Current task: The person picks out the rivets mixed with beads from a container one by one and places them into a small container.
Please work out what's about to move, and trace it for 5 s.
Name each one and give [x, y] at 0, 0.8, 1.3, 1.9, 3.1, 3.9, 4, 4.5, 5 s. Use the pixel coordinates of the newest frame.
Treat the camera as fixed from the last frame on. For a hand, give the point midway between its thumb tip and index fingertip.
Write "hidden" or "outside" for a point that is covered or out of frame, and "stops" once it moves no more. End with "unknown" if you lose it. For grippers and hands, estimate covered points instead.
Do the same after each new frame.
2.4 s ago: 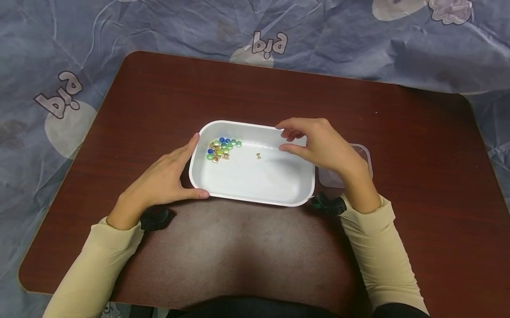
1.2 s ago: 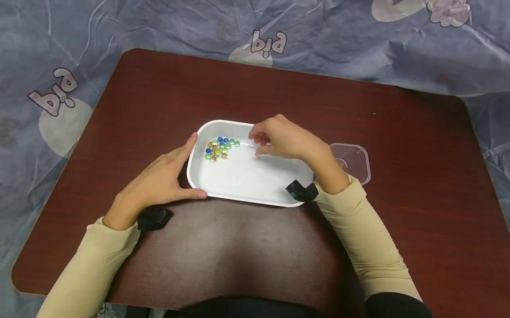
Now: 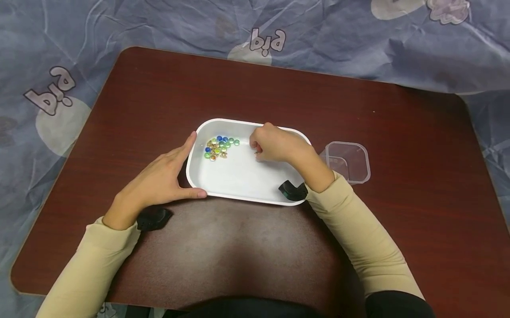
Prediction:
small gold rivet: [256, 154] [257, 155] [257, 154] [275, 146] [306, 146] [338, 142] [342, 142] [362, 141] [353, 154]
right hand: [265, 155] [267, 157] [267, 155] [282, 147] [313, 147] [346, 146] [350, 146] [369, 144] [382, 145]

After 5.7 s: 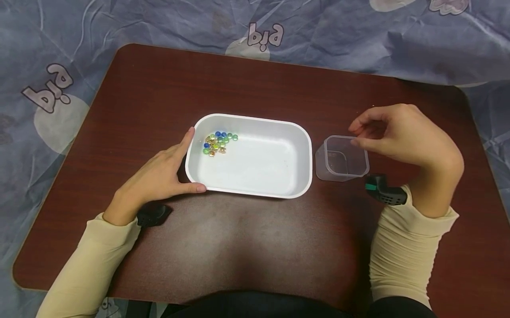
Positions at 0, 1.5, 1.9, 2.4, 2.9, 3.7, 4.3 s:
right hand: [358, 139] [294, 131] [277, 131] [262, 136] [252, 137] [234, 131] [232, 140]

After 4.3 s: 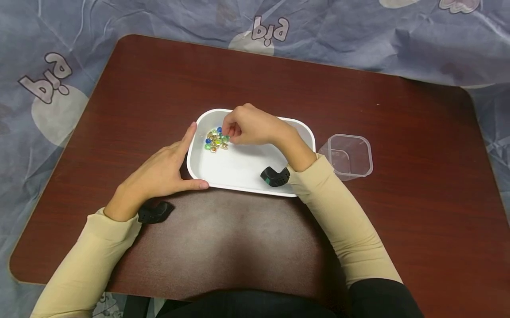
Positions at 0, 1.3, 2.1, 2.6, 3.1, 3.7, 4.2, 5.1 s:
small gold rivet: [224, 146] [224, 146] [224, 146] [224, 146] [223, 141] [230, 133] [244, 130] [269, 128]
right hand: [235, 137] [234, 148] [237, 145] [235, 144] [233, 142] [240, 134] [252, 132] [279, 130]

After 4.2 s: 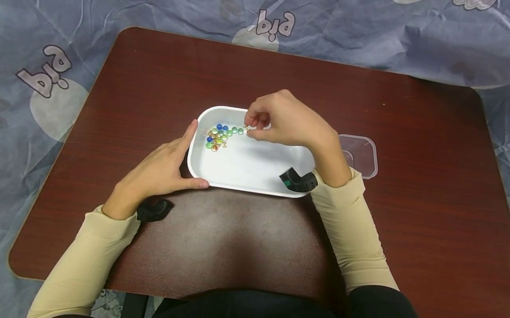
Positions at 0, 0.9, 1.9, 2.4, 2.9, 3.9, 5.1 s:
small gold rivet: [247, 129] [273, 127] [310, 121] [327, 121] [352, 118] [390, 121] hidden
right hand: [255, 131] [283, 130] [320, 125] [337, 125] [361, 121] [404, 121] [384, 126]

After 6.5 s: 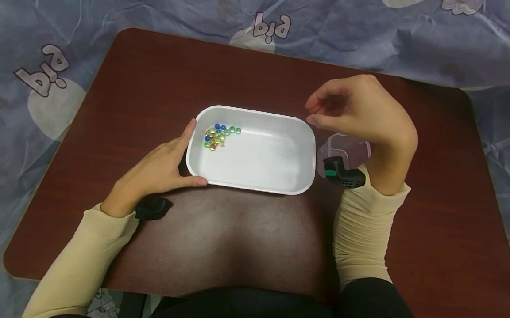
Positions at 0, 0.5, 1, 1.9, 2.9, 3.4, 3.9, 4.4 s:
right hand: [317, 116] [299, 116] [287, 115] [251, 120] [233, 137] [232, 142] [230, 145] [230, 146]

